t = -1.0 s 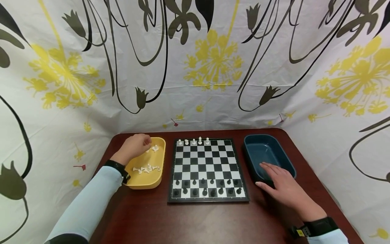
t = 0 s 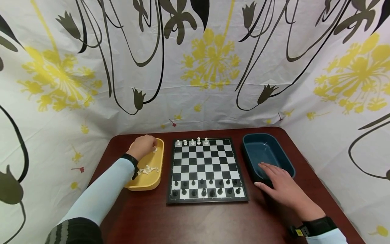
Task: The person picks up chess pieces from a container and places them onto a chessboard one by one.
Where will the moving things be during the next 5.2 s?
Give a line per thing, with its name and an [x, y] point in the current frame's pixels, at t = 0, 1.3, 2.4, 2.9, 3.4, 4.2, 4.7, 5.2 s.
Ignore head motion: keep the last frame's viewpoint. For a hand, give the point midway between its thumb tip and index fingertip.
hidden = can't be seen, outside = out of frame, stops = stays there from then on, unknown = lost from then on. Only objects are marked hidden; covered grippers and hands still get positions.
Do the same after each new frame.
white chess bishop: hidden [187, 138] [213, 138] [213, 141] stops
left hand: [157, 148] [190, 137] [216, 136] [215, 140] [216, 140] [172, 134] [149, 148] [146, 149]

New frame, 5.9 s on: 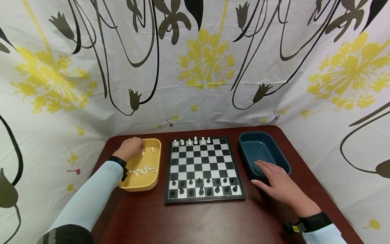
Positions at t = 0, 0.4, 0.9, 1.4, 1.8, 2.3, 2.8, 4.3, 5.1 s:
white chess knight: [143, 152] [142, 148] [165, 136] [202, 135] [216, 138] [218, 140] stops
left hand: [143, 151] [144, 146] [167, 134] [205, 133] [218, 136] [220, 137] [220, 140] [159, 138] [154, 153]

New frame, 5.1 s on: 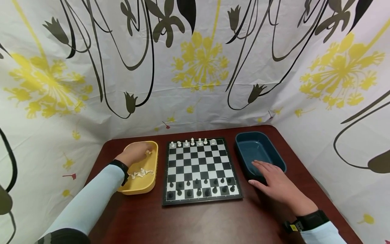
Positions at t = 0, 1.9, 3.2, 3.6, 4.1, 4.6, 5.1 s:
white chess rook: [149, 152] hidden [217, 137] [220, 139] stops
left hand: [151, 155] [147, 148] [221, 137] [223, 138] [223, 140] [219, 136] [172, 143]
right hand: [254, 172] [255, 173] [259, 174] [262, 175] unknown

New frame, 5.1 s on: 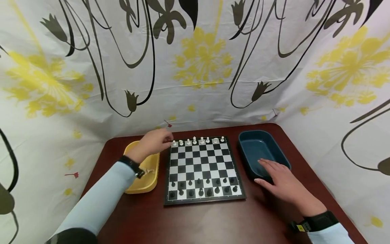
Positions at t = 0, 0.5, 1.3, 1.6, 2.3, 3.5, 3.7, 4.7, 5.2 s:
white chess pawn: hidden [129, 172] hidden hidden hidden [159, 146] [167, 142] [174, 148] [174, 149]
left hand: [174, 143] [138, 160] [134, 170] [134, 170] [133, 172] [161, 146] [169, 141] [176, 147] [175, 147]

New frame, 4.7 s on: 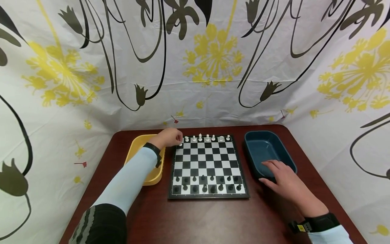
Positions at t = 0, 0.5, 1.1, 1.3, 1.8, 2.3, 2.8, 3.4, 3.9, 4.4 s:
white chess pawn: hidden hidden [141, 168] [141, 168] [141, 168] [141, 168] [141, 168] [141, 168] [141, 162] [158, 153]
left hand: [182, 143] [181, 143] [156, 145] [146, 152] [142, 163] [142, 167] [141, 169] [141, 168] [141, 163] [161, 149]

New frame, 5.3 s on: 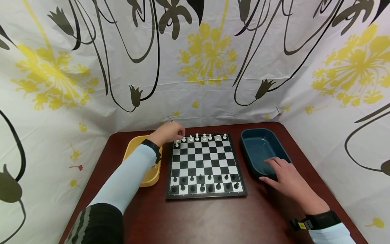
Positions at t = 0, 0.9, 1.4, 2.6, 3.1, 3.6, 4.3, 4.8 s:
white chess pawn: hidden hidden hidden [147, 164] [147, 163] [144, 157] [163, 144] [178, 139]
left hand: [185, 138] [186, 144] [176, 141] [147, 163] [147, 165] [144, 158] [165, 144] [179, 139]

